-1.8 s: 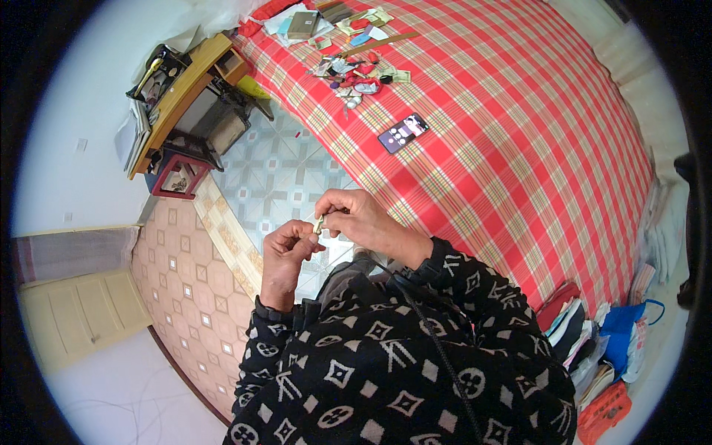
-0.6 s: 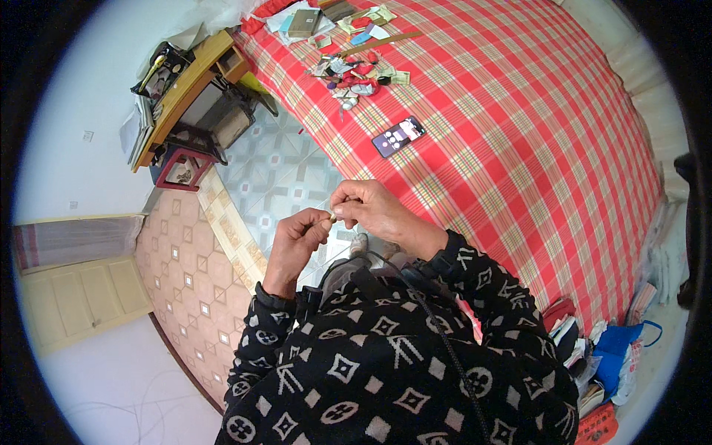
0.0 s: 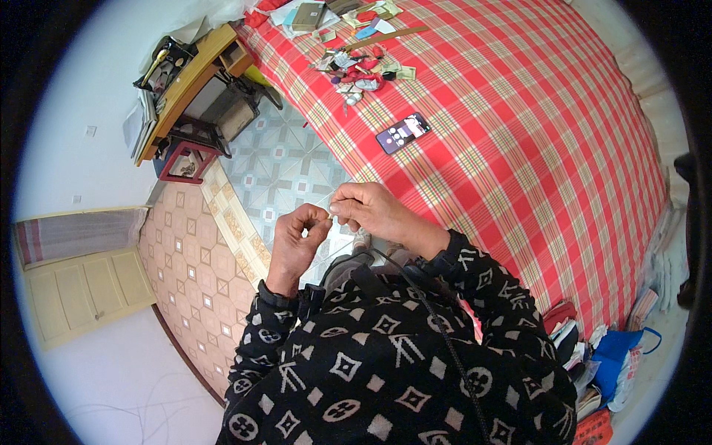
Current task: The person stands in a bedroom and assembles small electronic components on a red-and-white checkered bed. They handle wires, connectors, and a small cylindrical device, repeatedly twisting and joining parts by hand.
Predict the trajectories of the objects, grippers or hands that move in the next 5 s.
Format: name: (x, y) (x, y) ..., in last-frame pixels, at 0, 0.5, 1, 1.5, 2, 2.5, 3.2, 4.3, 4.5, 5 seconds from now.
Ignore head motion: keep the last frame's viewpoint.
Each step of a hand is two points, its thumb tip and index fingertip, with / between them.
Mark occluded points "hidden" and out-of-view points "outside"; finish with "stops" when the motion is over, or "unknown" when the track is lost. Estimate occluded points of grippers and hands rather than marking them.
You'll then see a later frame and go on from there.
right hand: (332, 206)/(334, 214) (338, 211)/(346, 221) (334, 215)/(340, 215) (336, 217)/(343, 218) (338, 216)/(340, 215) (340, 210)/(345, 209) (341, 214)/(345, 211) (344, 215)/(349, 215) (336, 212)/(341, 214) (341, 214)/(344, 211)

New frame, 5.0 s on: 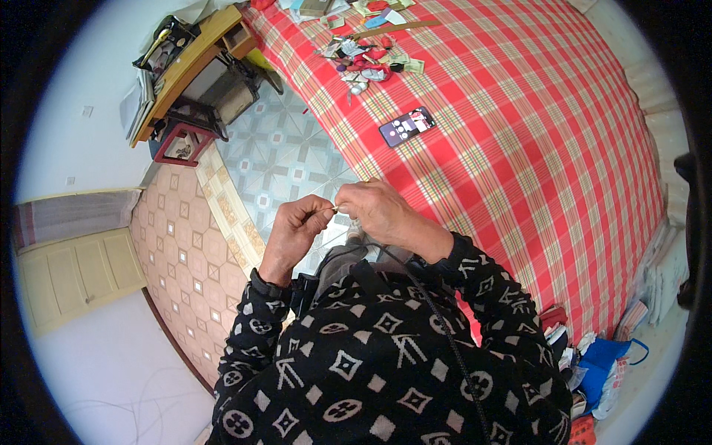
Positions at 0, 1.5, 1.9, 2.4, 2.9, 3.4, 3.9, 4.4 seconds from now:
small thin brass-colored tool: (336, 208) (330, 208) (336, 210) (308, 199) (247, 195) (243, 186) (252, 135) (285, 93)
left hand: (332, 211)/(333, 214) (325, 209)/(327, 215) (332, 214)/(333, 214) (305, 200)/(306, 201) (248, 198)/(249, 204) (241, 183)/(243, 194) (251, 135)/(250, 140) (285, 95)/(282, 101)
right hand: (342, 207)/(345, 205) (345, 208)/(338, 197) (341, 213)/(340, 203) (315, 199)/(316, 199) (250, 197)/(250, 195) (249, 185)/(251, 185) (258, 137)/(263, 139) (296, 95)/(298, 94)

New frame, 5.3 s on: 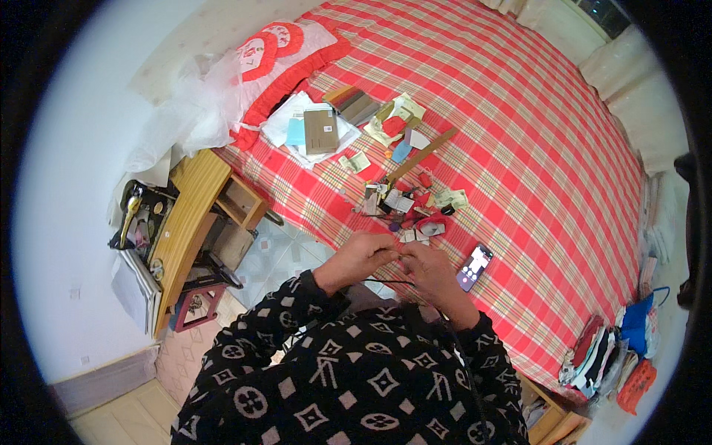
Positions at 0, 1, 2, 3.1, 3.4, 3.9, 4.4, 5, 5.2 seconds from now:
small thin brass-colored tool: (398, 251) (397, 265) (395, 272) (397, 259) (393, 264) (395, 265) (397, 265) stops
left hand: (396, 257)/(393, 253) (394, 268)/(385, 267) (393, 271)/(391, 277) (393, 265)/(392, 269) (390, 265)/(387, 266) (392, 269)/(391, 270) stops
right hand: (406, 261)/(404, 253) (398, 276)/(399, 269) (401, 278)/(400, 269) (404, 269)/(405, 261) (401, 270)/(404, 270) (402, 273)/(405, 271) (406, 276)/(407, 269) stops

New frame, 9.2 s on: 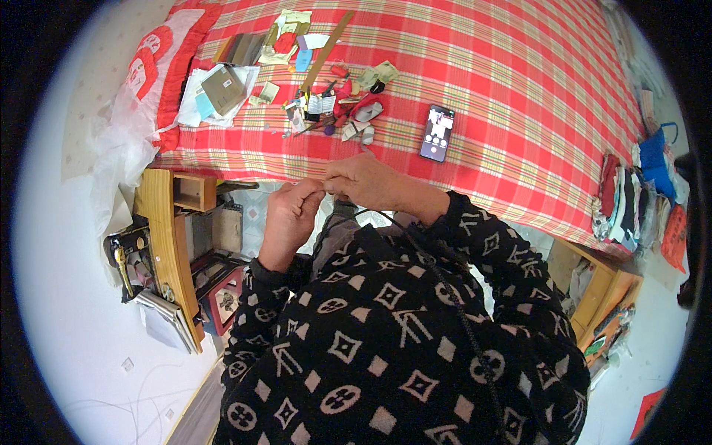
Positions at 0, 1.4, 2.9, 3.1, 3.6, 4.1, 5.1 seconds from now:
small thin brass-colored tool: (322, 184) (295, 191) (348, 161) (353, 166) (330, 179) (316, 183) (283, 188)
left hand: (321, 193)/(320, 192) (295, 193)/(297, 199) (343, 166)/(342, 168) (348, 168)/(349, 165) (328, 179)/(328, 185) (312, 182)/(308, 188) (276, 187)/(283, 190)
right hand: (326, 190)/(335, 189) (297, 192)/(305, 189) (354, 161)/(354, 161) (356, 166)/(357, 176) (341, 185)/(338, 179) (317, 189)/(318, 185) (298, 183)/(290, 182)

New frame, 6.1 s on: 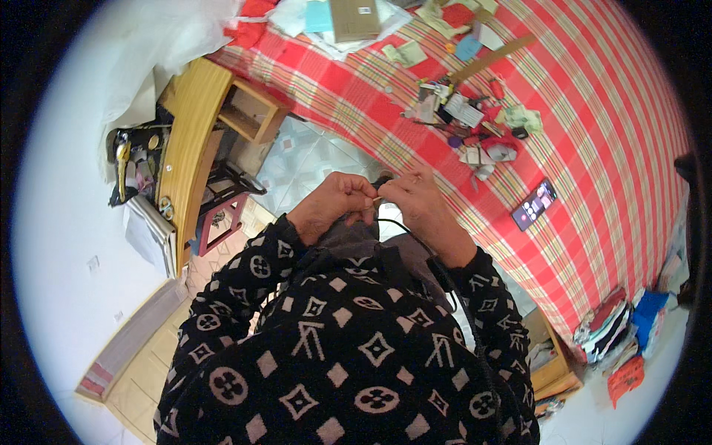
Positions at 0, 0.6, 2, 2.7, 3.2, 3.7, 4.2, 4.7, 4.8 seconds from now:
small thin brass-colored tool: (375, 200) (249, 128) (237, 98) (234, 93) (232, 87) hidden hidden hidden hidden
dark-handled screwdriver: (442, 127) (442, 127) (451, 141) (424, 132) (341, 120) (243, 116) (245, 112) stops
left hand: (375, 202)/(378, 205) (255, 137)/(257, 133) (253, 106)/(247, 90) (251, 104)/(244, 91) (347, 123)/(358, 121) (242, 106)/(245, 106) (252, 115)/(250, 112) (251, 109)/(247, 102) (249, 108)/(244, 100)
right hand: (399, 202)/(389, 191) (444, 131)/(454, 124) (461, 155)/(466, 143) (431, 148)/(433, 133) (350, 136)/(348, 122) (404, 150)/(407, 137) (456, 135)/(462, 115) (485, 118)/(487, 108) (487, 119)/(488, 110)

